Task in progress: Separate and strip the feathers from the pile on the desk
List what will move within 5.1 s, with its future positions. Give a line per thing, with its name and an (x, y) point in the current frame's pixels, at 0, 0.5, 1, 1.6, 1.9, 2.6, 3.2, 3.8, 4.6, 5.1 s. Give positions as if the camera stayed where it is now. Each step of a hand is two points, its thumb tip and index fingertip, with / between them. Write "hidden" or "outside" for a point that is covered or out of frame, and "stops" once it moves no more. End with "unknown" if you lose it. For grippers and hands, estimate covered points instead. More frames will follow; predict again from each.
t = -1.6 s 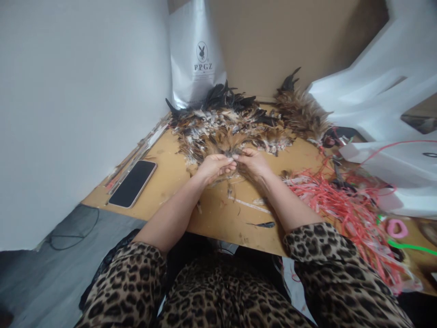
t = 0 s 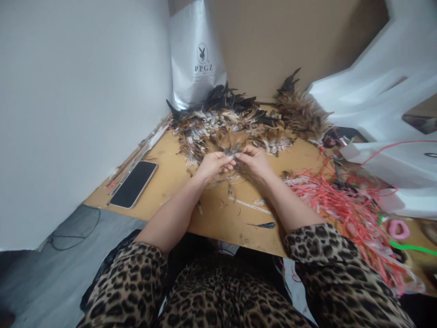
fan-shaped bunch of brown feathers: (228, 146) (226, 147) (228, 145) (230, 145) (228, 145) (219, 143) (225, 144) (226, 144) (220, 143) (226, 146)
left hand: (234, 158)/(233, 161) (230, 161)/(229, 161) (232, 158)/(234, 159) (234, 157)/(234, 160) (235, 158)/(235, 163) (224, 150)/(224, 153) (230, 154)/(230, 157) (230, 154)/(229, 158) (223, 150)/(223, 154) (231, 158)/(233, 158)
right hand: (236, 155)/(241, 156) (235, 158)/(237, 156) (235, 154)/(239, 155) (234, 155)/(237, 156) (234, 156)/(238, 159) (231, 163)/(232, 162) (235, 152)/(239, 156) (238, 149)/(240, 155) (233, 156)/(238, 158) (233, 153)/(238, 157)

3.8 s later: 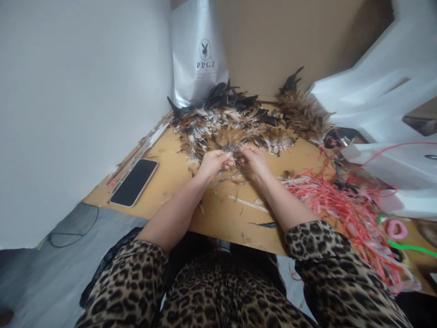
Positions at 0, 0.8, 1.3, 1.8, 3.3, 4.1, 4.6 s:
left hand: (233, 153)/(231, 158) (226, 150)/(225, 153) (233, 157)/(235, 158) (230, 156)/(232, 155) (238, 158)/(237, 163) (240, 158)/(238, 163) (242, 161)/(242, 163)
right hand: (240, 148)/(242, 154) (236, 155)/(240, 158) (236, 152)/(241, 157) (238, 153)/(240, 154) (237, 153)/(238, 155) (273, 180)/(276, 182) (266, 149)/(267, 153)

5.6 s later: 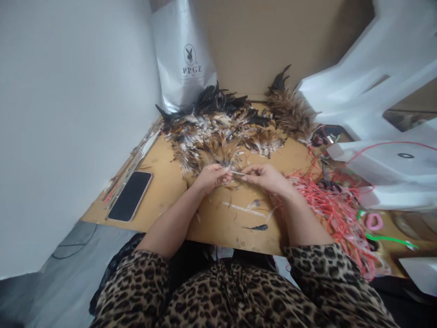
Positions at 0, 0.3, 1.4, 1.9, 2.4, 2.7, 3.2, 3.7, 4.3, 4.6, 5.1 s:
fan-shaped bunch of brown feathers: (221, 155) (220, 158) (216, 168) (223, 158) (221, 168) (227, 160) (220, 169) (227, 163) (224, 161) (228, 161) (225, 161)
thin pale tying strip: (239, 173) (238, 175) (235, 189) (231, 174) (240, 185) (232, 173) (240, 187) (235, 176) stops
left hand: (230, 169)/(230, 174) (234, 175)/(233, 179) (239, 196)/(233, 201) (232, 169)/(231, 172) (239, 190)/(237, 196) (233, 172)/(231, 177) (239, 195)/(235, 199) (234, 179)/(233, 180) (234, 179)/(232, 183) (233, 174)/(234, 176) (234, 174)/(236, 177)
right hand: (243, 177)/(242, 175) (247, 173)/(247, 176) (233, 183)/(234, 186) (234, 175)/(234, 178) (240, 180)/(241, 182) (236, 173)/(236, 178) (240, 184)/(240, 186) (235, 175)/(237, 176) (239, 173)/(242, 175) (236, 174)/(240, 176) (236, 175)/(237, 177)

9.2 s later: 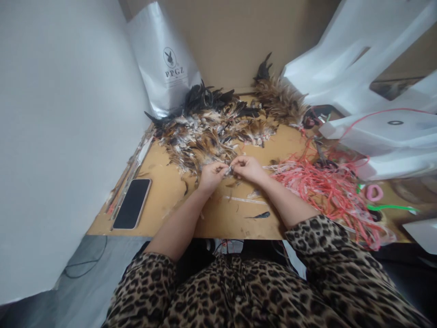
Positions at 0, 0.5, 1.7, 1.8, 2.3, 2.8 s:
fan-shaped bunch of brown feathers: (215, 155) (214, 155) (235, 153) (235, 152) (232, 154) (230, 154)
right hand: (233, 169)/(231, 168) (237, 164)/(236, 163) (231, 160)/(237, 163) (231, 160)/(238, 164) (232, 164)/(235, 165) (230, 164)/(234, 164)

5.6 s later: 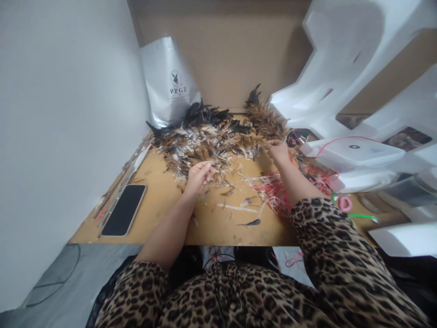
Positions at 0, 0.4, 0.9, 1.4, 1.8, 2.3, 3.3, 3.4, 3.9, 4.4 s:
small bunch of tan and white feathers: hidden hidden hidden (211, 158) (210, 159) (211, 159) (200, 156) (200, 155) (210, 157) (208, 158)
left hand: (210, 165)/(213, 164) (203, 162)/(205, 162) (202, 161)/(204, 162) (212, 167)/(211, 165) (212, 169)/(211, 166) (213, 169)/(215, 169) (201, 161)/(201, 160) (202, 162)/(201, 160) (211, 167)/(212, 166) (213, 169)/(213, 168)
right hand: (265, 146)/(264, 147) (223, 168)/(222, 171) (216, 169)/(216, 171) (213, 163)/(215, 164) (215, 163)/(213, 163) (213, 163)/(215, 165) (213, 165)/(215, 167) (215, 162)/(218, 164) (213, 162)/(216, 164) (213, 163)/(214, 165)

